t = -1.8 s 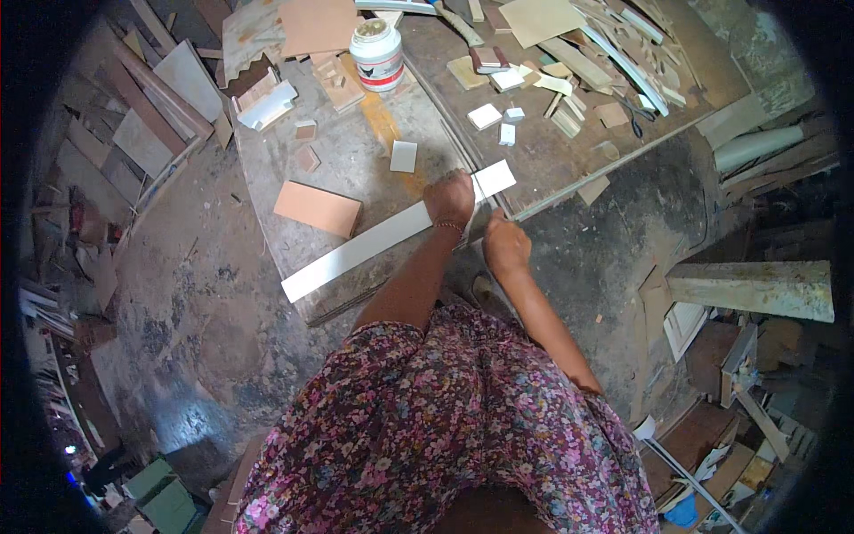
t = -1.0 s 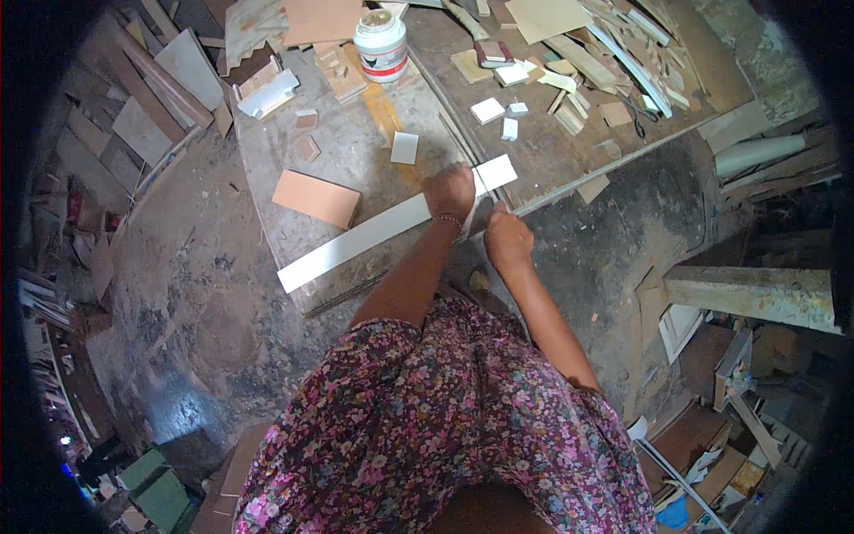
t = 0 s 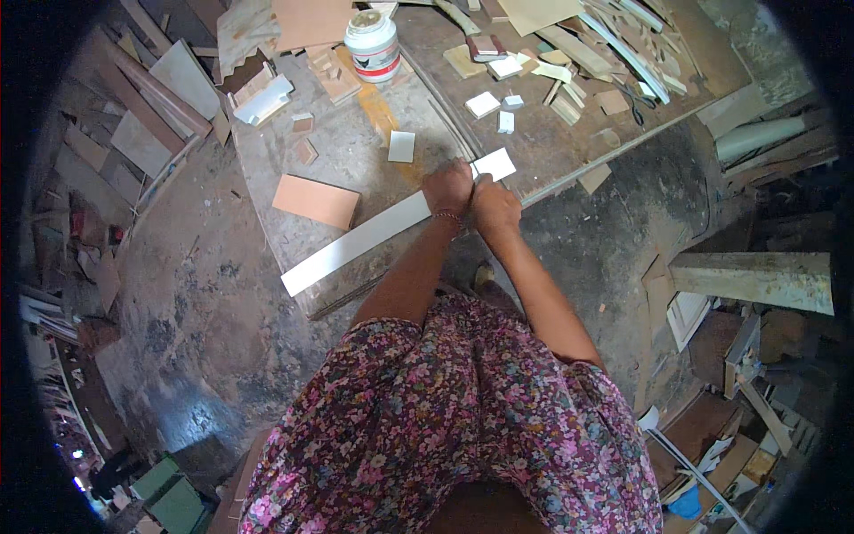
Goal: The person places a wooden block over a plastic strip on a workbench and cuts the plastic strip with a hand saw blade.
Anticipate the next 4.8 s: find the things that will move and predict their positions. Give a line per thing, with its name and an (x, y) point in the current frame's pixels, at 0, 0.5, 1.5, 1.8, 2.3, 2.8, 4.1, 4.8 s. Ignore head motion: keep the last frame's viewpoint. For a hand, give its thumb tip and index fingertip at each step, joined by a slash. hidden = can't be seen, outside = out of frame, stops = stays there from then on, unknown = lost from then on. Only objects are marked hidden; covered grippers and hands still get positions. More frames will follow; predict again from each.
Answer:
thin metal hand saw blade: (471, 162) (475, 170) (478, 171) (481, 178) (479, 177) (475, 165) (472, 164) (480, 177)
right hand: (488, 192)/(490, 193) (491, 204)/(494, 201) (492, 204)/(494, 200) (496, 210)/(497, 204) (494, 211)/(495, 210) (491, 203)/(491, 200) (488, 196)/(490, 194) (494, 206)/(496, 205)

